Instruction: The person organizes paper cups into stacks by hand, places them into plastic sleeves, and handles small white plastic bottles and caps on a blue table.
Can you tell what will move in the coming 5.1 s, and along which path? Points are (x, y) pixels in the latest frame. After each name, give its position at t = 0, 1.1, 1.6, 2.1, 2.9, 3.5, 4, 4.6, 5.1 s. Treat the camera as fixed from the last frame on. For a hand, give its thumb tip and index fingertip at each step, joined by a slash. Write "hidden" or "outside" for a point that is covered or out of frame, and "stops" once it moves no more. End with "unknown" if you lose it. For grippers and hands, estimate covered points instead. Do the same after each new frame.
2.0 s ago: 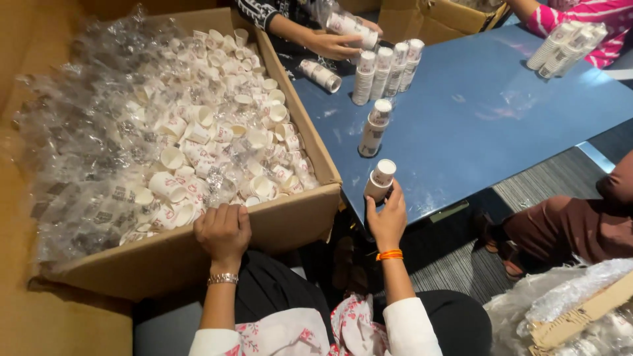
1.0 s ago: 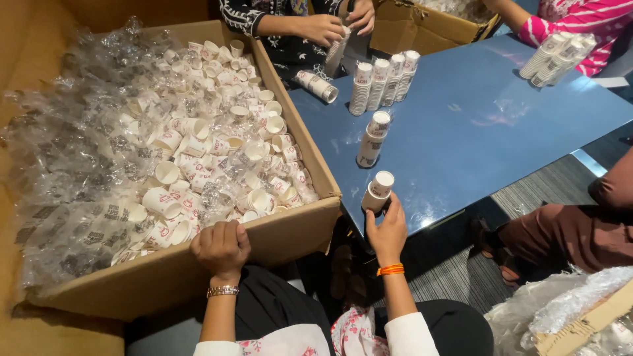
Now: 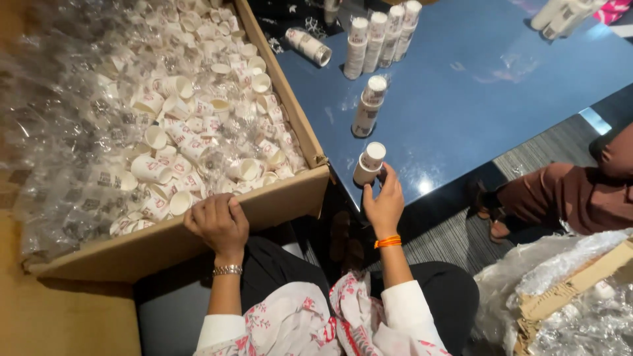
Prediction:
stack of white paper cups: (369, 164) (354, 171) (354, 168) (357, 169) (366, 180) (364, 175) (358, 180) stops
left hand: (235, 198)/(233, 197) (237, 154)/(216, 145) unknown
right hand: (367, 185)/(385, 164) (360, 193)/(373, 163) (348, 186)/(373, 158) (360, 189)/(373, 157) (350, 191)/(372, 160) (350, 192)/(354, 180) (356, 183)/(360, 169) (343, 192)/(360, 172) (345, 193)/(362, 173)

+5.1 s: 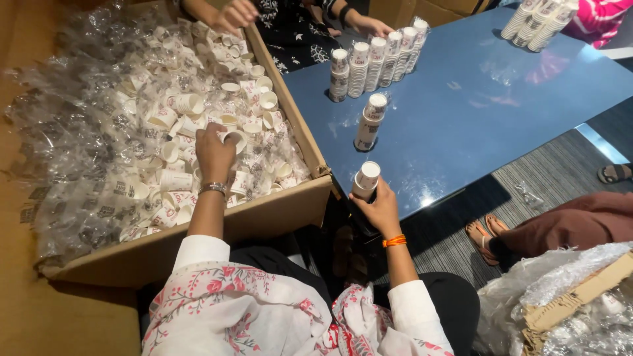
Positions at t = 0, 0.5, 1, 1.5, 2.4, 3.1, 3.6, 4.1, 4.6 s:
clear plastic sleeve: hidden hidden hidden hidden hidden (366, 256) (361, 259) (369, 162) (366, 142)
left hand: (234, 137)/(225, 132) (387, 184)/(382, 161) (239, 158)/(238, 151) (298, 147)/(283, 121) (278, 152)/(271, 143) (353, 243)/(364, 243) (355, 227)/(365, 221) (358, 163)/(363, 167) (354, 155)/(354, 156)
right hand: (350, 195)/(367, 176) (357, 194)/(365, 181) (348, 197)/(363, 178) (347, 194)/(363, 175) (348, 194)/(366, 175) (386, 226)/(387, 217) (371, 220)/(365, 221) (389, 160)/(386, 163) (386, 163)/(379, 156)

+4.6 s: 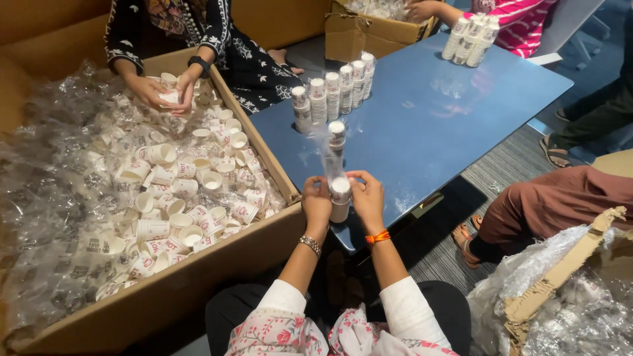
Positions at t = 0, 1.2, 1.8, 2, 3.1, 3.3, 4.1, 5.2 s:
stack of white paper cups: (339, 200) (364, 298) (340, 290) (330, 283) (361, 211) (365, 187) (359, 146) (372, 296)
clear plastic sleeve: (334, 166) (369, 302) (342, 295) (332, 290) (361, 208) (365, 184) (360, 146) (376, 294)
left hand: (325, 179)/(325, 180) (326, 244)/(332, 255) (346, 254)/(347, 263) (326, 241)/(327, 253) (353, 229)/(341, 215) (358, 203)/(335, 181) (345, 178)/(317, 158) (341, 276)/(344, 276)
right hand: (355, 183)/(348, 178) (335, 259)/(335, 251) (357, 255)/(358, 247) (326, 271)/(336, 255) (354, 228)/(364, 213) (358, 204)/(370, 188) (348, 163)/(371, 152) (343, 307)/(349, 268)

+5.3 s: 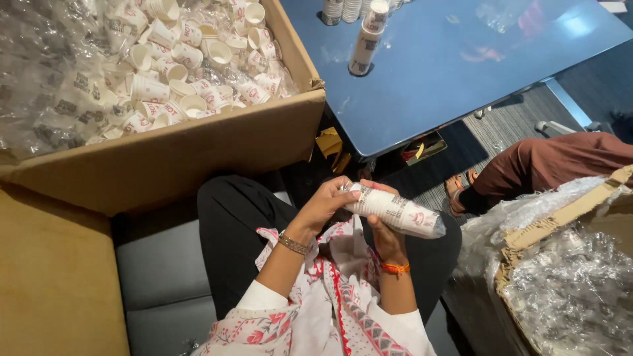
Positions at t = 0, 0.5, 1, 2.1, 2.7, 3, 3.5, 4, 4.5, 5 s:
stack of white paper cups: (393, 210) (398, 203) (351, 195) (351, 196) (383, 171) (385, 111) (378, 100) stops
clear plastic sleeve: (395, 211) (399, 203) (340, 188) (340, 188) (332, 164) (257, 107) hidden hidden hidden hidden
white paper cup with red print: hidden hidden hidden hidden hidden hidden hidden (265, 109) (257, 82) (412, 61)
left hand: (355, 191)/(353, 191) (351, 186)/(349, 193) (327, 169)/(320, 158) (332, 163)/(320, 181) (314, 153)/(306, 162) (262, 117)/(251, 122) (222, 56)/(203, 53) (244, 120)/(245, 108) (220, 97)/(222, 91) (323, 23)/(306, 36)
right hand: (369, 217)/(375, 182) (381, 212)/(382, 180) (366, 225)/(374, 184) (358, 219)/(356, 191) (361, 191)/(369, 166) (362, 127)/(387, 110) (363, 124)/(375, 120) (267, 122)/(267, 103) (250, 97)/(251, 84) (393, 65)/(417, 55)

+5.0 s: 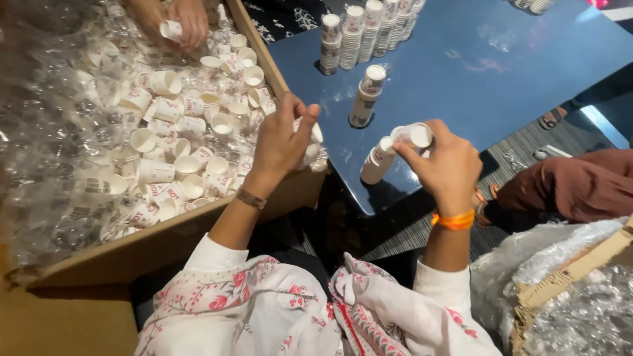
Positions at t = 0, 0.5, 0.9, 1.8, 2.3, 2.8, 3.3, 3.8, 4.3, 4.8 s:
stack of white paper cups: (379, 160) (379, 160) (378, 156) (385, 156) (385, 156) (385, 156) (385, 156) (385, 156) (380, 165) (387, 236)
white paper cup with red print: (309, 132) (401, 137) (383, 143) hidden hidden hidden hidden hidden hidden hidden
white paper cup with red print: (412, 136) (403, 168) (431, 139) (394, 144) hidden hidden hidden hidden hidden hidden
clear plastic sleeve: (313, 156) (340, 139) (364, 185) (356, 184) (380, 217) (378, 223) (424, 195) (377, 114) (380, 157) (387, 238)
left hand: (314, 109)/(299, 115) (413, 152)/(404, 127) (394, 164)/(372, 122) (363, 146)/(352, 133) (379, 176)/(383, 164) (376, 168)/(375, 148) (380, 156)/(387, 156) (375, 129)/(379, 134) (360, 167)/(360, 167) (366, 201)/(365, 206)
right hand: (392, 143)/(418, 129) (384, 172)/(395, 154) (418, 143)/(431, 119) (365, 167)/(372, 153) (401, 171)/(384, 175) (425, 187)/(396, 177) (425, 152)/(418, 158) (411, 132)/(411, 127) (388, 176)/(387, 170) (381, 222)/(383, 208)

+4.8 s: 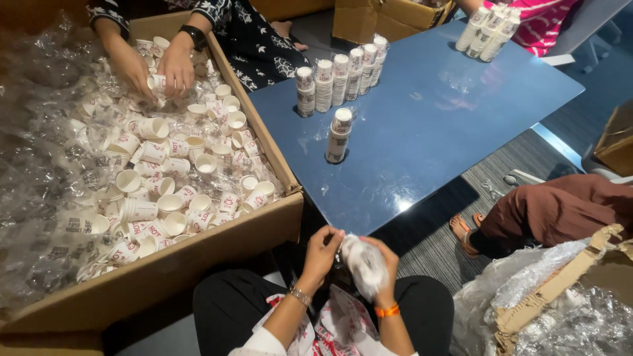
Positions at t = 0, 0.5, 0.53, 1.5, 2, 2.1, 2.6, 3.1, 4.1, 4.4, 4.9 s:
stack of white paper cups: (363, 265) (365, 344) (366, 354) outside outside outside outside outside outside (376, 286) (381, 172)
clear plastic sleeve: (365, 268) (372, 345) (373, 355) outside outside outside outside (345, 350) outside (382, 278) (381, 169)
left hand: (343, 233)/(342, 237) (332, 282)/(336, 285) (333, 286)/(337, 290) (339, 308)/(340, 297) (347, 316)/(346, 319) (347, 317)/(349, 320) (335, 307)/(333, 306) (356, 322)/(346, 311) (313, 291)/(319, 293) (324, 281)/(325, 272) (263, 242)/(267, 237)
right hand: (358, 252)/(360, 238) (339, 302)/(344, 287) (340, 303)/(345, 291) (374, 307)/(367, 314) (352, 312)/(351, 312) (350, 315)/(350, 310) (339, 327)/(340, 317) (364, 311)/(365, 303) (319, 352)/(317, 324) (350, 280)/(362, 258) (366, 187)/(386, 177)

